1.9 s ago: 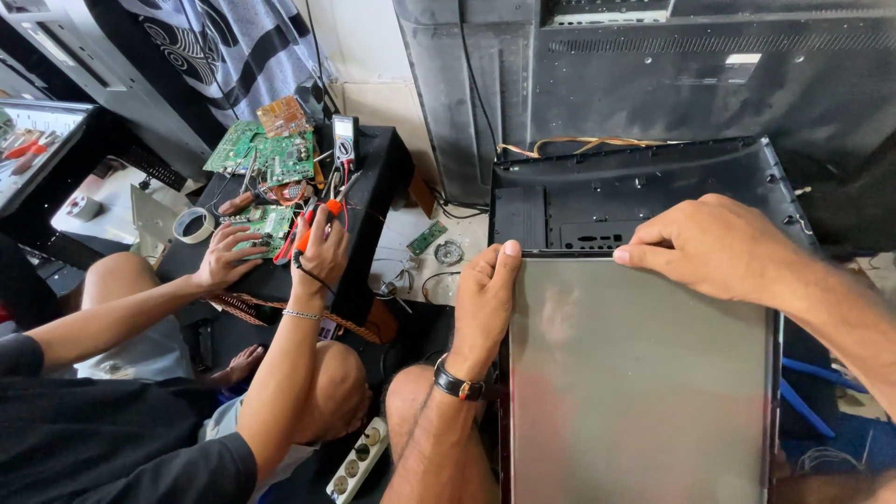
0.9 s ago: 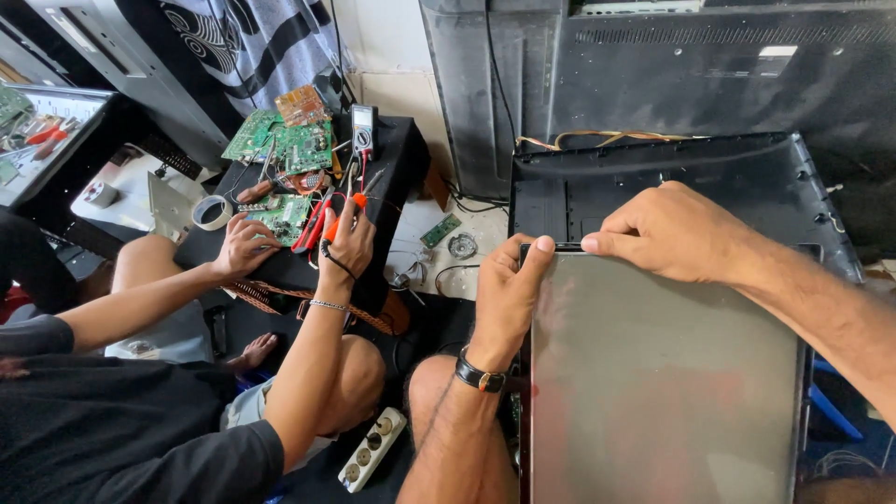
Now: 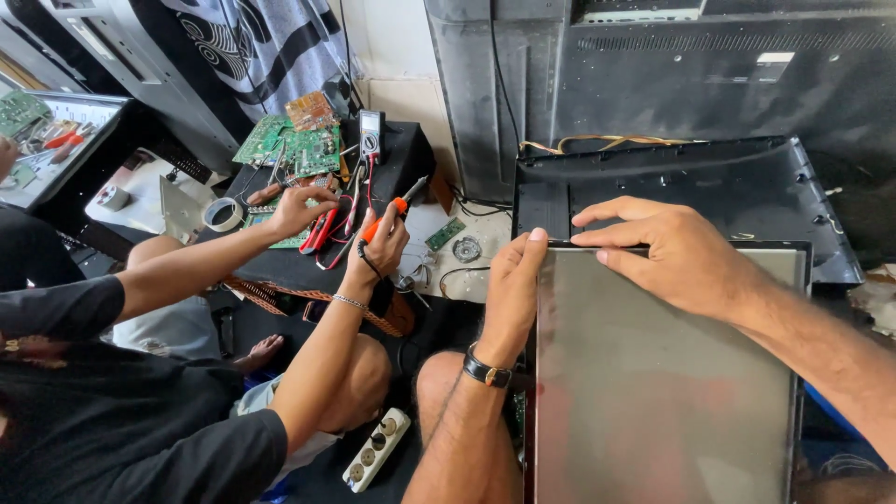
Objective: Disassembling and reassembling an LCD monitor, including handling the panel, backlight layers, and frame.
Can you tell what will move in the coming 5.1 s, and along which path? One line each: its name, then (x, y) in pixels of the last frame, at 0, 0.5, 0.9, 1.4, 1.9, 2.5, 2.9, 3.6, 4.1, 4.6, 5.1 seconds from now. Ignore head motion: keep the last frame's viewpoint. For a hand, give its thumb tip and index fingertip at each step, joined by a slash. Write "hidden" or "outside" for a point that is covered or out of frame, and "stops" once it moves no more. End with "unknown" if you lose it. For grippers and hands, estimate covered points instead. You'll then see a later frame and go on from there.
left hand: (535, 235)/(545, 266) (525, 237)/(543, 244) (526, 238)/(536, 255) (524, 238)/(535, 256) (528, 239)/(539, 249) (526, 241)/(534, 258) (530, 241)/(545, 257) (526, 240)/(542, 248) (527, 237)/(546, 240) stops
right hand: (608, 257)/(582, 244) (607, 256)/(581, 243) (611, 263)/(585, 244) (602, 266)/(578, 242) (623, 272)/(585, 244) (778, 215)/(777, 215) (813, 245)/(766, 272) (809, 244)/(760, 259) (812, 243)/(758, 255) (829, 250)/(759, 259) (821, 265)/(786, 267)

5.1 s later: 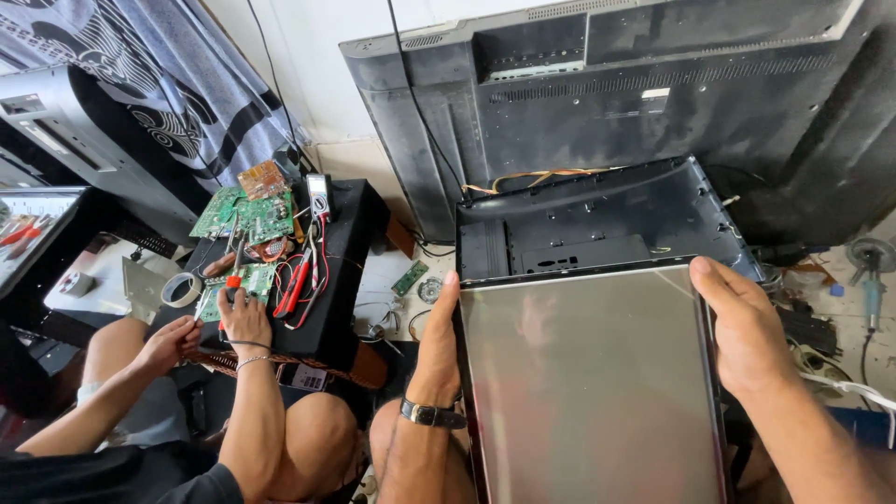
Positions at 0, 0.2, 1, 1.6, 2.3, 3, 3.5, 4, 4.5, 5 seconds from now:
left hand: (448, 283)/(475, 278) (458, 285)/(479, 294) (438, 284)/(478, 286) (433, 284)/(465, 306) (437, 280)/(465, 292) (430, 285)/(439, 304) (424, 295)/(439, 319) (416, 292)/(427, 314) (430, 285)/(438, 315) (446, 281)/(466, 296)
right hand: (702, 271)/(677, 276) (700, 273)/(680, 278) (721, 263)/(682, 264) (725, 253)/(671, 261) (709, 252)/(672, 260) (697, 259)/(668, 256) (702, 262)/(672, 263) (703, 262)/(674, 266) (689, 257)/(665, 273) (671, 259)/(652, 265)

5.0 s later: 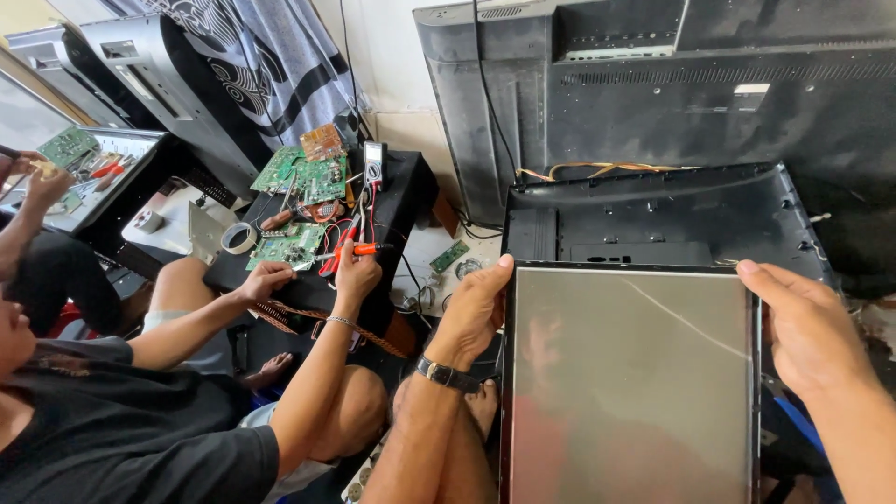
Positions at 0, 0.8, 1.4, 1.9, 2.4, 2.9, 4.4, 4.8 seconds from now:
black-framed LCD backlight panel: (633, 409) (633, 411) (629, 412) (633, 411) (632, 414) (632, 414) (617, 418) (614, 408)
right hand: (753, 271)/(729, 274) (741, 273)/(727, 282) (727, 270)/(711, 276) (732, 273)/(721, 278) (686, 244)/(686, 246) (601, 266)/(631, 290) (736, 271)/(712, 294) (734, 418)/(692, 426)

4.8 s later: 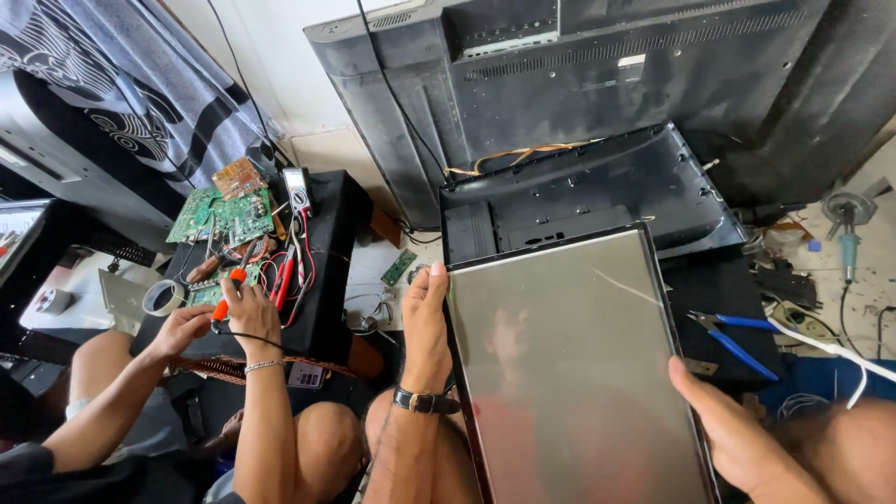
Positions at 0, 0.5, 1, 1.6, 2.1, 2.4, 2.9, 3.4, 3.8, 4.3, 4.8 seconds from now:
black-framed LCD backlight panel: (571, 385) (591, 347) (577, 248) (565, 274) (560, 265) (561, 269) stops
left hand: (435, 267)/(449, 288) (425, 269)/(466, 270) (481, 290)/(483, 294) (474, 290)/(479, 303) (473, 289)/(477, 301) (478, 295)/(474, 313) (484, 299)/(480, 314) (475, 310)/(482, 326) (495, 368)/(511, 394) (502, 371)/(510, 386) (503, 371)/(511, 384)
right hand: (678, 365)/(646, 381) (693, 336)/(667, 351) (656, 202)/(636, 214) (629, 230)/(621, 237) (600, 235)/(610, 239) (622, 232)/(628, 234) (661, 264)/(667, 259) (673, 353)/(653, 367) (664, 354)/(655, 370) (659, 372)/(646, 372) (659, 371)/(648, 374)

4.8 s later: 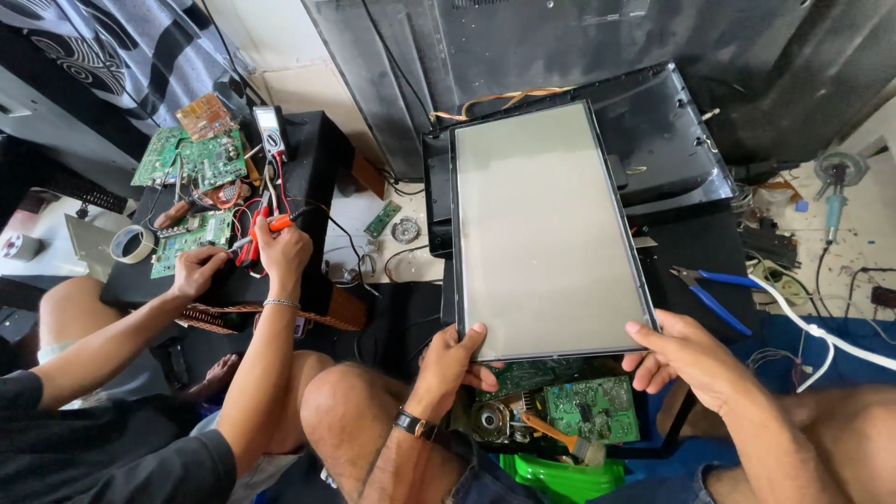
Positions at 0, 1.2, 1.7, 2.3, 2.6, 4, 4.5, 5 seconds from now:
black-framed LCD backlight panel: (540, 230) (536, 238) (537, 241) (539, 240) (539, 237) (579, 242) (620, 196) (620, 135)
left hand: (478, 327)/(486, 341) (458, 315)/(469, 330) (461, 318)/(471, 332) (463, 317)/(476, 325) (462, 314)/(466, 314) (445, 308)/(462, 311) (388, 210)/(431, 222) (441, 213)/(429, 170)
right hand: (632, 329)/(622, 332) (633, 296)/(622, 312) (622, 268)/(616, 277) (615, 260)/(604, 271) (606, 264)/(597, 266) (689, 158)/(670, 150) (757, 130)/(739, 113) unknown

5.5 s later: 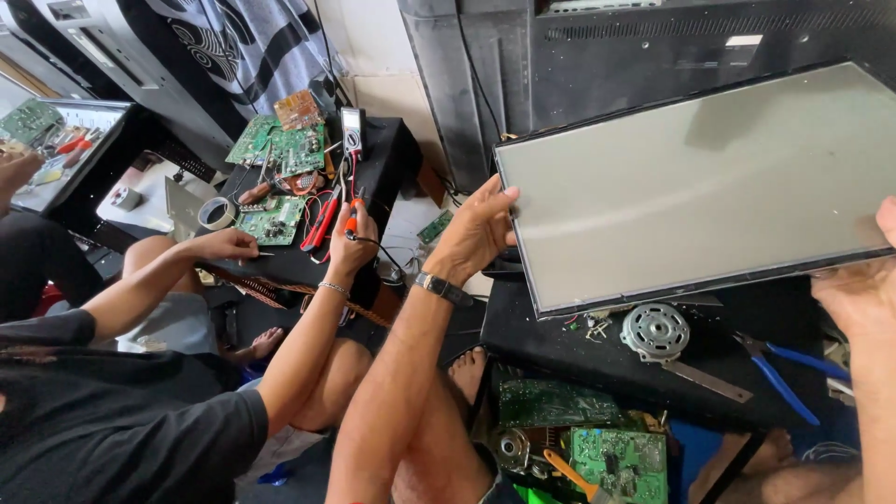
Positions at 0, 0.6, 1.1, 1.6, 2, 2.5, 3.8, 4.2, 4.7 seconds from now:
black-framed LCD backlight panel: (700, 193) (715, 192) (672, 220) (650, 206) (649, 207) (644, 204) (643, 200) stops
left hand: (510, 195)/(528, 179) (523, 260)/(535, 254) (493, 261)/(492, 261) (502, 247)/(507, 245) (499, 244)/(502, 250) (494, 237)/(491, 240) (497, 233)/(477, 241) (495, 218)/(476, 242) (494, 218)/(479, 239)
right hand: (886, 216)/(860, 198) (834, 225)/(836, 210) (757, 239)/(749, 234) (736, 215)/(729, 221) (718, 223)/(716, 229) (726, 251)/(709, 270) (776, 271)/(812, 259) (773, 267)/(821, 240) (768, 261)/(812, 231)

